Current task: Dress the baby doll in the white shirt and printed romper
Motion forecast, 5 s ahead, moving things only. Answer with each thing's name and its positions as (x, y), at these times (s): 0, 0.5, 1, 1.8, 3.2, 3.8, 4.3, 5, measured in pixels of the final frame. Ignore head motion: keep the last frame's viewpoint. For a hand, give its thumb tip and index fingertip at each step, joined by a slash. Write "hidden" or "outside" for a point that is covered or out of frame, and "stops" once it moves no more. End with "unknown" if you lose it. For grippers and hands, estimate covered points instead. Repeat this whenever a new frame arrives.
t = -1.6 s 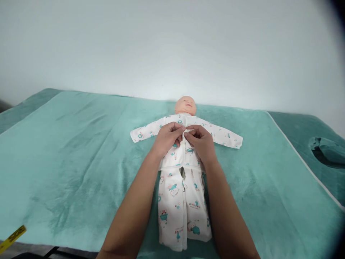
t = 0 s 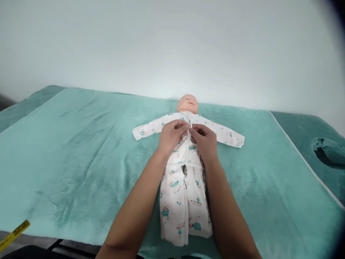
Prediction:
white printed baby shirt: (187, 142) (187, 140) (187, 141) (187, 140) (187, 133) (187, 137) stops
left hand: (189, 125)/(189, 127) (192, 123)/(189, 125) (192, 127)/(191, 124) (190, 126)/(186, 123) (189, 137)/(185, 141) (187, 143)/(184, 143) (185, 139)/(182, 140) (188, 139)/(186, 137)
right hand: (191, 129)/(190, 127) (191, 129)/(192, 126) (188, 133)/(190, 124) (192, 129)/(193, 125) (185, 141)/(190, 143) (190, 132)/(192, 139) (190, 141)/(194, 143) (190, 136)/(191, 140)

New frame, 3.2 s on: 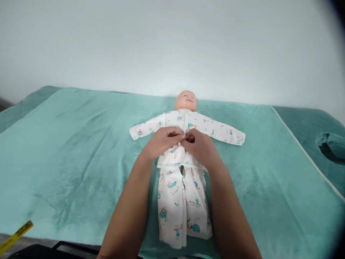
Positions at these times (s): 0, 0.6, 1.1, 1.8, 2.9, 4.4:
left hand: (186, 136)/(183, 141) (184, 142)/(181, 143) (182, 138)/(180, 139) (185, 138)/(184, 136) (186, 138)/(184, 133) (183, 142)/(184, 131)
right hand: (183, 140)/(188, 143) (188, 131)/(190, 138) (188, 141)/(192, 142) (188, 135)/(189, 139) (185, 142)/(186, 135) (184, 146)/(184, 136)

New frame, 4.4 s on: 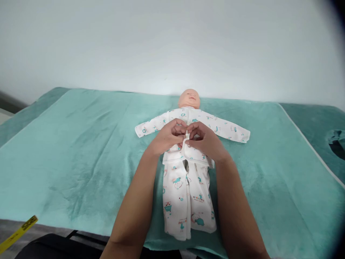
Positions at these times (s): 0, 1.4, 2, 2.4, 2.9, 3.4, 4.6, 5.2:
left hand: (187, 139)/(187, 128) (188, 134)/(185, 132) (188, 136)/(187, 134) (187, 135)/(187, 133) (187, 135)/(184, 133) (187, 135)/(182, 132) (175, 131)/(181, 132) (156, 130)/(154, 119)
right hand: (188, 142)/(188, 132) (187, 139)/(188, 135) (187, 139)/(189, 135) (186, 139)/(189, 135) (187, 139)/(190, 136) (189, 135)/(190, 135) (204, 126)/(205, 121) (217, 126)/(218, 118)

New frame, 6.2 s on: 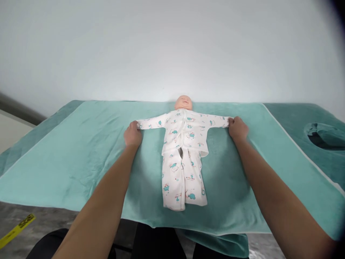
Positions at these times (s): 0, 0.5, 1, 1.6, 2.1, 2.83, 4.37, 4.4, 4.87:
left hand: (137, 129)/(138, 123) (136, 130)/(136, 125) (167, 161)/(167, 152) (166, 158)/(166, 153) (178, 149)/(180, 146) (181, 155)/(187, 142) (173, 140)/(171, 134) (173, 140)/(171, 134) (173, 138)/(169, 130)
right hand: (231, 119)/(233, 122) (230, 120)/(232, 121) (206, 153)/(208, 152) (208, 156)/(209, 159) (208, 154)/(208, 154) (208, 158)/(209, 156) (201, 134)/(198, 133) (200, 133)/(197, 131) (199, 130)/(197, 124)

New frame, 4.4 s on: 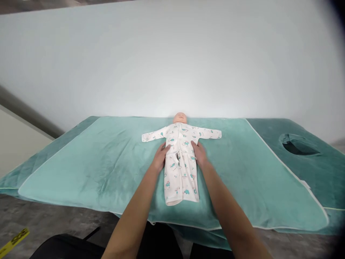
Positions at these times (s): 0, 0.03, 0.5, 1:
left hand: (171, 145)/(170, 142) (171, 145)/(170, 142) (171, 144)/(168, 139) (165, 150)/(166, 148)
right hand: (193, 141)/(191, 141) (192, 140)/(191, 140) (192, 139)/(191, 135) (191, 153)/(192, 142)

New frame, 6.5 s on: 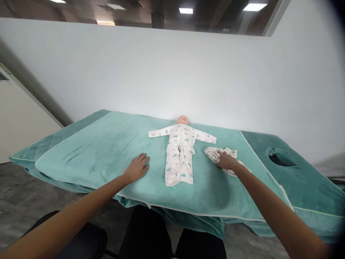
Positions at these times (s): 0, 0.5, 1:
left hand: (148, 166)/(149, 158) (173, 138)/(175, 131) (179, 126)/(183, 124)
right hand: (217, 165)/(217, 152) (191, 139)/(191, 140) (182, 125)/(183, 128)

